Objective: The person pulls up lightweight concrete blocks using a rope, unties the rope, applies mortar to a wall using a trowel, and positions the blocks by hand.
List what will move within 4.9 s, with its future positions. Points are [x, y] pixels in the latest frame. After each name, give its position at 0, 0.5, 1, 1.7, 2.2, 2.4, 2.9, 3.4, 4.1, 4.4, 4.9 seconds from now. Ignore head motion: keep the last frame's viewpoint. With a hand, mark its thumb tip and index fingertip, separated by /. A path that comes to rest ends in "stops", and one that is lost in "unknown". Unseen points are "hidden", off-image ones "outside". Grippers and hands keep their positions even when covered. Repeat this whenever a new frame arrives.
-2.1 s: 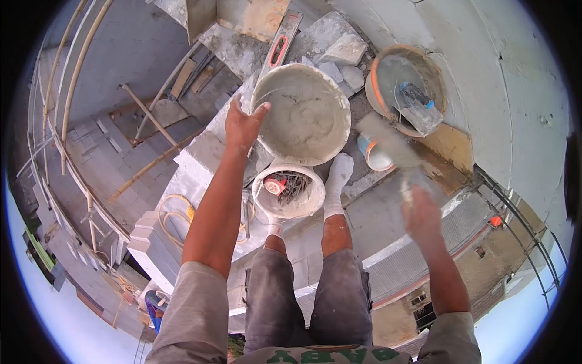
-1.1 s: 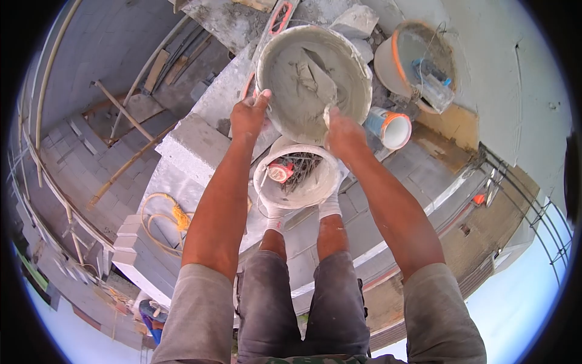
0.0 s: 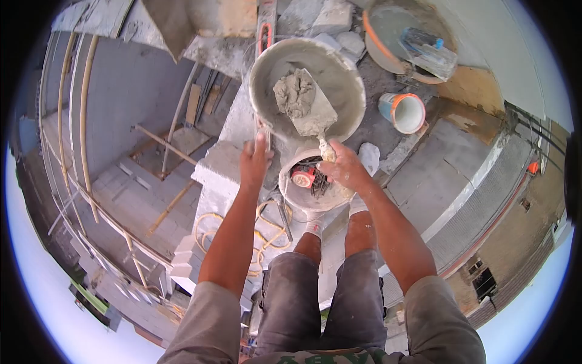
steel trowel with wooden handle: [316, 121] [356, 120] [346, 130] [356, 136] [371, 139] [414, 156] [503, 182] [481, 203] [504, 184] [508, 177] [475, 206]
left hand: [261, 135]/[265, 141] [284, 179]/[289, 183] [283, 191]/[288, 196] [295, 194]/[298, 199] [309, 187]/[309, 195] [312, 187]/[312, 195] [326, 202]/[319, 210] [349, 222]/[340, 228] [349, 215]/[340, 221] [348, 210]/[339, 215] [357, 210]/[347, 214]
right hand: [324, 164]/[328, 153] [356, 160]/[364, 152] [351, 171]/[344, 156] [357, 178]/[351, 163] [372, 184]/[363, 170] [406, 197]/[402, 188] [488, 186]/[491, 190] [465, 211]/[470, 213] [501, 191]/[494, 197] [511, 182]/[502, 189] [472, 218]/[468, 221]

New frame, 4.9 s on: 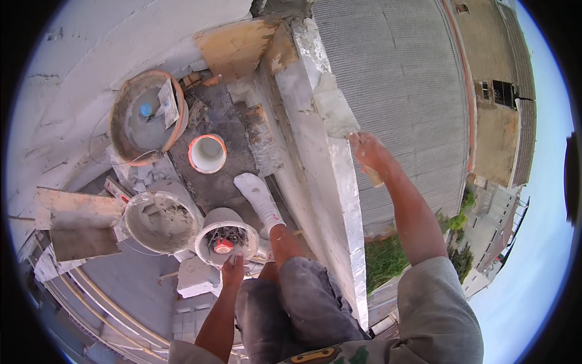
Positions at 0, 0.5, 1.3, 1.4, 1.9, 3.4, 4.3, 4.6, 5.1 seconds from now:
steel trowel with wooden handle: [343, 126] [353, 161] [310, 186] [311, 162] [333, 122] [297, 82] [328, 90] [337, 97] [303, 77]
left hand: [239, 253]/[243, 256] [236, 254]/[238, 254] [233, 247]/[233, 250] [229, 243]/[232, 247] [228, 237]/[231, 240] [223, 218]/[227, 222] [225, 214]/[230, 218] [221, 214]/[224, 216] [224, 206]/[228, 210]
right hand: [348, 143]/[356, 144] [363, 170]/[366, 183] [313, 204]/[322, 197] [312, 183]/[320, 179] [333, 150]/[343, 148] [303, 102]/[304, 108] [335, 95]/[341, 114] [348, 104]/[352, 122] [309, 90]/[315, 103]

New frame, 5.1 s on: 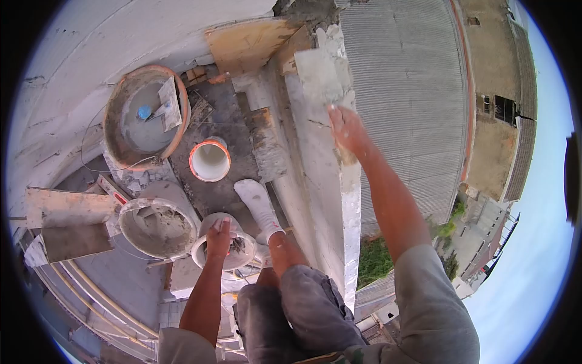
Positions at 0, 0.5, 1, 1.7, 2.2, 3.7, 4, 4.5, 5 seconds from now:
steel trowel with wooden handle: [325, 93] [349, 81] [355, 182] [321, 102] [352, 76] [355, 229] [341, 223] [348, 215] [326, 198]
left hand: [226, 219]/[230, 222] [223, 224]/[226, 228] [228, 228]/[231, 231] [227, 219]/[230, 221] [221, 222]/[224, 225] [238, 252]/[238, 252] [241, 254]/[240, 255] [240, 256]/[238, 256] [222, 265]/[223, 263]
right hand: [330, 109]/[333, 122] [360, 89]/[360, 108] [362, 195]/[362, 211] [321, 122]/[329, 128] [360, 80]/[364, 100] [360, 244]/[358, 251] [339, 237]/[338, 237] [347, 232]/[338, 238] [328, 213]/[337, 210]

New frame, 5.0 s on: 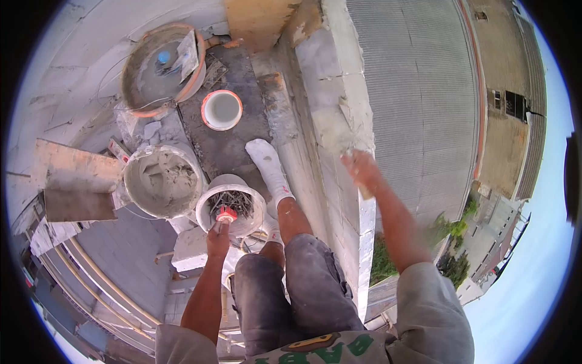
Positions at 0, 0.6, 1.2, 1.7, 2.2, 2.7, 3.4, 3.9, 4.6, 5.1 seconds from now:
steel trowel with wooden handle: [338, 142] [199, 165] [177, 199] [169, 222] [160, 184] [178, 203] [161, 223] [363, 169] [372, 178] [377, 183]
left hand: [226, 221]/[228, 221] [246, 269]/[247, 269] [261, 290]/[261, 286] [263, 285]/[263, 282] [266, 284]/[265, 281] [267, 283]/[266, 280] [258, 287]/[255, 286] [276, 292]/[266, 285] [279, 286]/[268, 279] [276, 285]/[265, 278]
right hand: [341, 156]/[350, 157] [228, 184]/[224, 172] [197, 209]/[199, 202] [182, 239]/[190, 225] [176, 189]/[177, 181] [191, 212]/[194, 198] [177, 246]/[179, 237] [342, 201]/[352, 197] unknown

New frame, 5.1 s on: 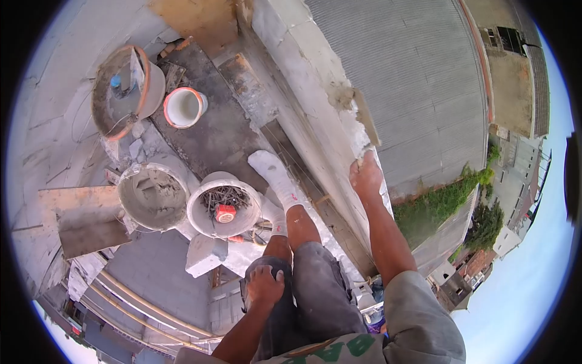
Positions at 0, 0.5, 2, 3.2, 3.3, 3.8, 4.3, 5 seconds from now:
steel trowel with wooden handle: [369, 135] [367, 143] [310, 120] [326, 44] [329, 38] [309, 44] [347, 108] [377, 119]
left hand: [280, 274]/[268, 269] [282, 273]/[269, 267] [282, 265]/[270, 262] stops
right hand: [356, 162]/[365, 160] [345, 171]/[353, 170] [282, 122]/[281, 126] [318, 79]/[329, 75] [318, 71]/[329, 70] [314, 50]/[319, 69] [352, 125]/[354, 138] [373, 132]/[372, 145]

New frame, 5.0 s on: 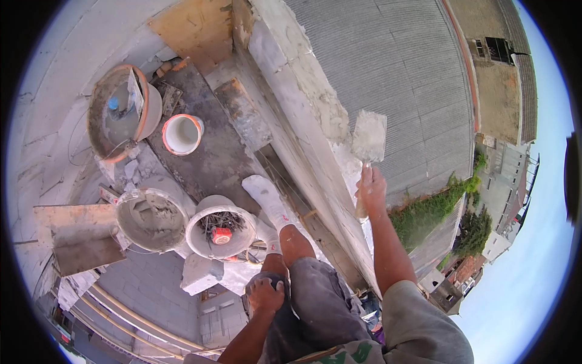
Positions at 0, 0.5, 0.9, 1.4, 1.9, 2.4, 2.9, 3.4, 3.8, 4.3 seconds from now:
steel trowel with wooden handle: [368, 153] [353, 118] [287, 14] [258, 11] outside [328, 128] [361, 161] [296, 174] [129, 268] [152, 305]
left hand: [281, 284]/[267, 280] [282, 282]/[268, 279] [282, 278]/[267, 276] [282, 276]/[268, 275] [282, 275]/[268, 274] [284, 274]/[271, 273] [286, 278]/[273, 277] [285, 281]/[275, 280] [256, 290]/[254, 287] [245, 353]/[234, 341]
right hand: [365, 166]/[363, 176] [352, 136]/[359, 141] [291, 52]/[307, 49] [277, 44]/[289, 39] [271, 9]/[274, 19] [337, 151]/[339, 161] [346, 188]/[355, 186] [310, 203]/[319, 193] [169, 240]/[161, 226] [259, 214]/[261, 204]

